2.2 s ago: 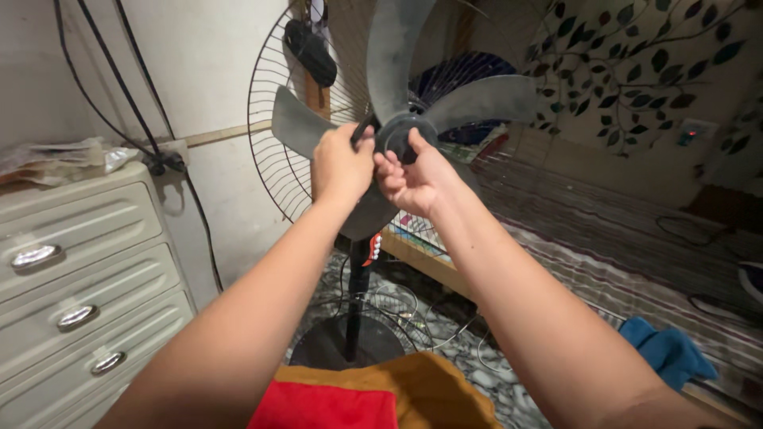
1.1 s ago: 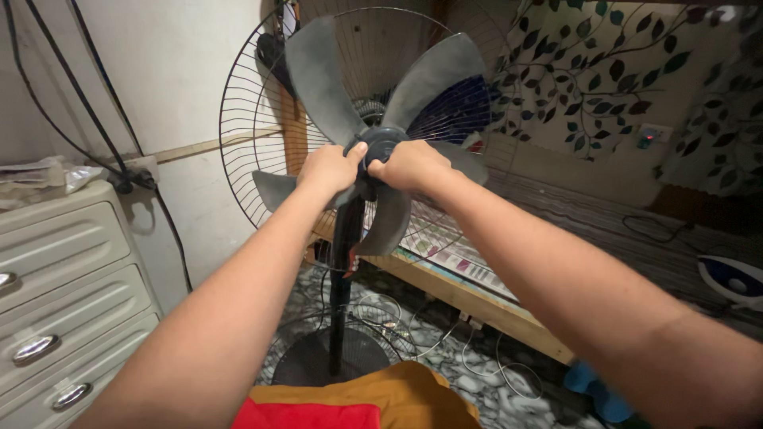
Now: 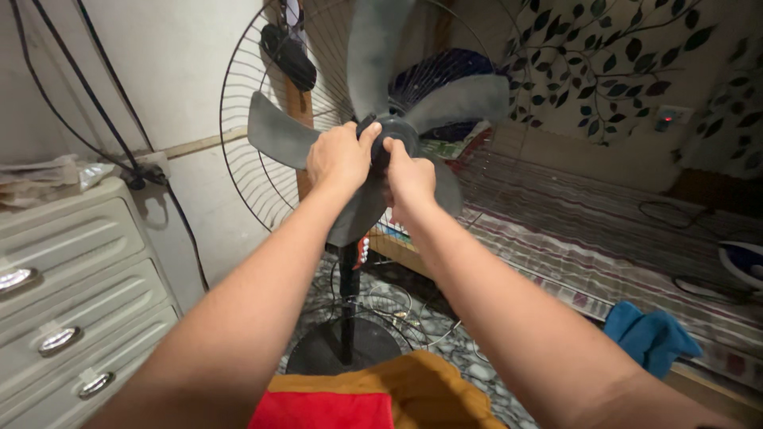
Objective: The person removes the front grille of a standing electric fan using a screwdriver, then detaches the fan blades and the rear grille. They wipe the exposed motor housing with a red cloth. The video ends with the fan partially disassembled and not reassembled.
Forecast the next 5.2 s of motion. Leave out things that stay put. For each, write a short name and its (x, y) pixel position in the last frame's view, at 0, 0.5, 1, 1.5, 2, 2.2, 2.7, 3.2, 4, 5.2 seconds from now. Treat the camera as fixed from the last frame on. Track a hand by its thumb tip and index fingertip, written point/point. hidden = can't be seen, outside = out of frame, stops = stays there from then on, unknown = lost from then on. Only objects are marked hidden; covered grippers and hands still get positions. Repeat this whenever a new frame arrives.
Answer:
round dark blade cap: (389, 145) (393, 146) (392, 146) (391, 147) (400, 139) (401, 148) (404, 152) stops
left hand: (376, 123)/(354, 140) (375, 127)/(359, 146) (375, 127)/(357, 146) (380, 130)/(360, 144) (379, 133)/(361, 153) stops
right hand: (391, 138)/(389, 170) (412, 134)/(378, 163) (384, 167)/(408, 139) (385, 168)/(393, 153) (401, 129)/(419, 137) (393, 142)/(423, 148) (406, 157)/(417, 172) (392, 172)/(421, 144) (399, 169)/(423, 151) (386, 172)/(422, 166)

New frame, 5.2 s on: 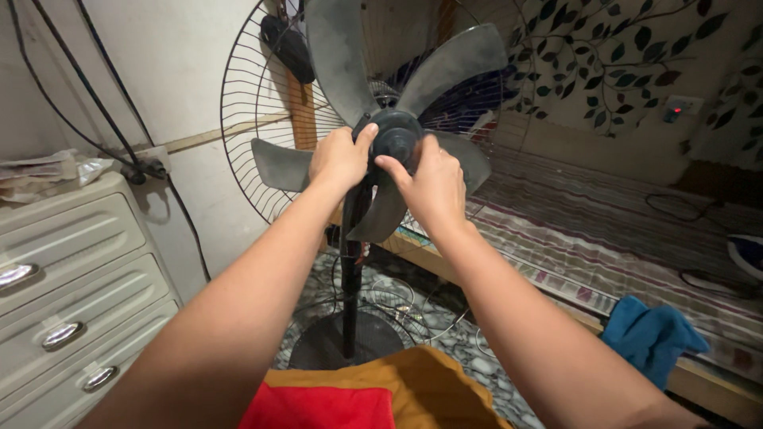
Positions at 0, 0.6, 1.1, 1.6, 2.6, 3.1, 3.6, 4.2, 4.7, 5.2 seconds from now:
round dark blade cap: (396, 145) (397, 147) (396, 146) (395, 143) (413, 161) (423, 150) (401, 161) (345, 160) (299, 164) (269, 151)
small black-handled screwdriver: (361, 124) (361, 126) (360, 127) (358, 125) (359, 125) (361, 121) (354, 125) (318, 149) (267, 153) (253, 137)
left hand: (372, 126)/(356, 149) (373, 126)/(354, 146) (372, 127)/(355, 146) (372, 125)/(353, 144) (371, 126)/(353, 147) (376, 120)/(359, 139) (367, 129)/(357, 142) (343, 148)/(344, 164) (281, 148)/(278, 162) (261, 141)/(249, 141)
right hand: (380, 163)/(416, 156) (381, 169)/(416, 158) (392, 145)/(412, 166) (379, 155)/(418, 147) (432, 150)/(413, 177) (441, 142)/(410, 163) (420, 155)/(387, 176) (369, 160)/(430, 116) (346, 139)/(409, 93) (358, 141)/(410, 101)

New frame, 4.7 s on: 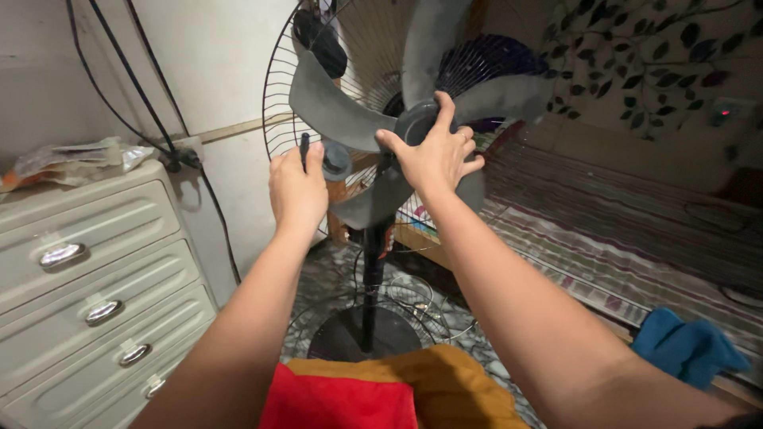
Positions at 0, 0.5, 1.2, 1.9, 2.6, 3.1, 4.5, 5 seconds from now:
round dark blade cap: (334, 161) (305, 148) (306, 159) (298, 161) (294, 162) (300, 154) (367, 141) hidden
small black-handled screwdriver: (304, 150) (291, 134) (289, 135) (287, 136) (284, 139) (288, 139) (373, 120) (374, 129)
left hand: (318, 145)/(313, 159) (298, 138)/(286, 138) (291, 141)/(292, 136) (299, 144)/(288, 137) (293, 145)/(285, 144) (302, 147)/(282, 150) (366, 131)/(358, 120) (366, 117)/(361, 107)
right hand: (380, 138)/(445, 92) (392, 140)/(446, 101) (397, 159)/(443, 105) (397, 163)/(438, 107) (404, 177)/(453, 102) (418, 174)/(470, 121) (397, 122)/(463, 114) (404, 120)/(457, 118)

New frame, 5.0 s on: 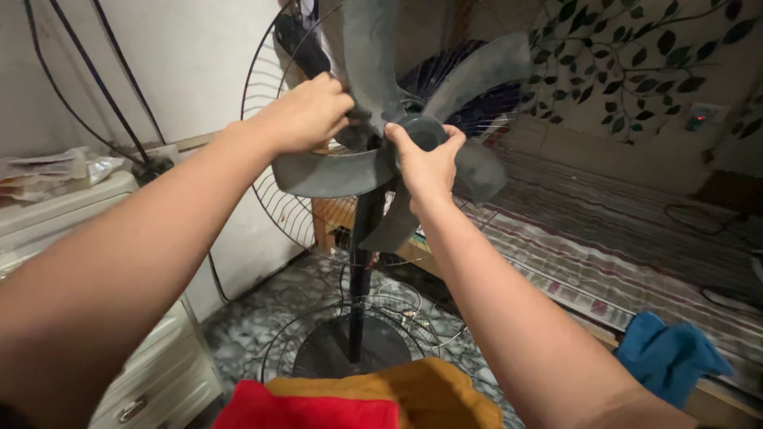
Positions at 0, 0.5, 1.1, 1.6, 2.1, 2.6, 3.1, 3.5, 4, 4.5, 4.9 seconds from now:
gray five-blade fan propeller: (415, 138) (418, 138) (417, 139) (418, 141) (420, 120) (444, 204) (490, 221) (489, 232) (487, 235) (485, 247) (482, 251)
round dark blade cap: hidden hidden hidden hidden hidden hidden (317, 110) (280, 108) (314, 145) (373, 154) (391, 148)
small black-handled screwdriver: (357, 137) (358, 145) hidden hidden hidden hidden (274, 112) (289, 141) (299, 162) (340, 158) (362, 154)
left hand: (348, 125)/(343, 114) (330, 153)/(350, 135) (379, 135)/(409, 119) (380, 140)/(404, 125) (383, 146)/(393, 132) (370, 160)/(392, 142) (293, 104)/(324, 111) (281, 118)/(300, 134) (303, 146)/(341, 141) (359, 152)/(387, 149) (379, 146)/(399, 148)
right hand: (388, 129)/(442, 127) (389, 130)/(441, 127) (386, 136)/(442, 127) (384, 144)/(445, 123) (383, 119)/(451, 90) (411, 206)/(463, 186) (468, 213)/(512, 202) (472, 223)/(512, 216) (473, 227)/(511, 223) (470, 236)/(505, 232) (466, 245)/(498, 238)

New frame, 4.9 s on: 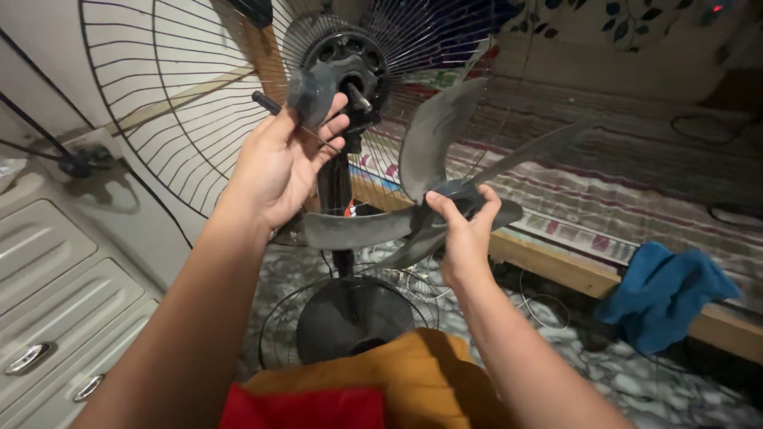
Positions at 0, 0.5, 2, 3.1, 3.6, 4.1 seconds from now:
gray five-blade fan propeller: (455, 203) (453, 208) (284, 257) (414, 234) (512, 327) (500, 387)
round dark blade cap: (312, 95) (330, 110) (277, 257) (393, 233) (479, 314) (464, 391)
small black-handled screwdriver: (277, 110) (286, 115) (239, 240) (356, 221) (462, 299) (453, 351)
left hand: (293, 96)/(326, 93) (303, 107)/(331, 111) (249, 247)/(256, 240) (370, 225)/(370, 229) (471, 304)/(464, 304) (461, 372)/(455, 380)
right hand: (433, 198)/(475, 183) (432, 200)/(472, 186) (304, 228)/(350, 207) (421, 234)/(457, 203) (505, 353)/(532, 343) (502, 419)/(498, 411)

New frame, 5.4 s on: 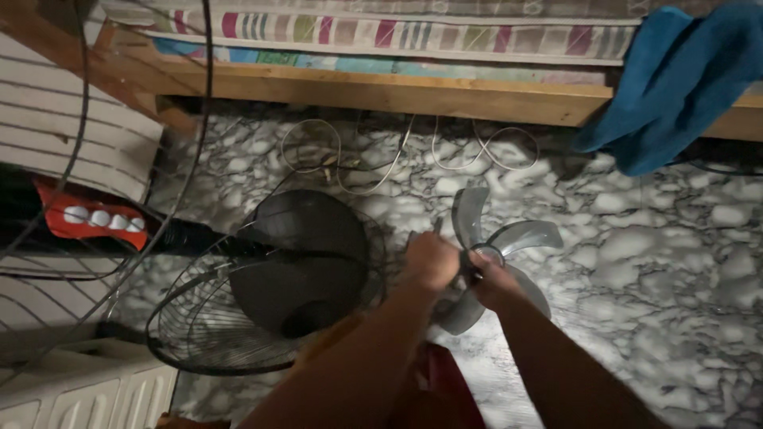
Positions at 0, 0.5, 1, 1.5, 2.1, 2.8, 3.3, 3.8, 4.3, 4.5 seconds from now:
round dark blade cap: (472, 265) (490, 270) hidden hidden hidden hidden hidden hidden hidden hidden
small black-handled screwdriver: (436, 228) (467, 219) (460, 208) (272, 272) (57, 325) outside outside outside outside outside
left hand: (448, 241)/(441, 247) (476, 223)/(469, 235) (461, 246)/(447, 233) (257, 298)/(197, 266) outside outside outside outside outside outside
right hand: (475, 256)/(468, 254) (489, 296)/(488, 296) (499, 215)/(468, 229) (284, 270)/(282, 288) unknown

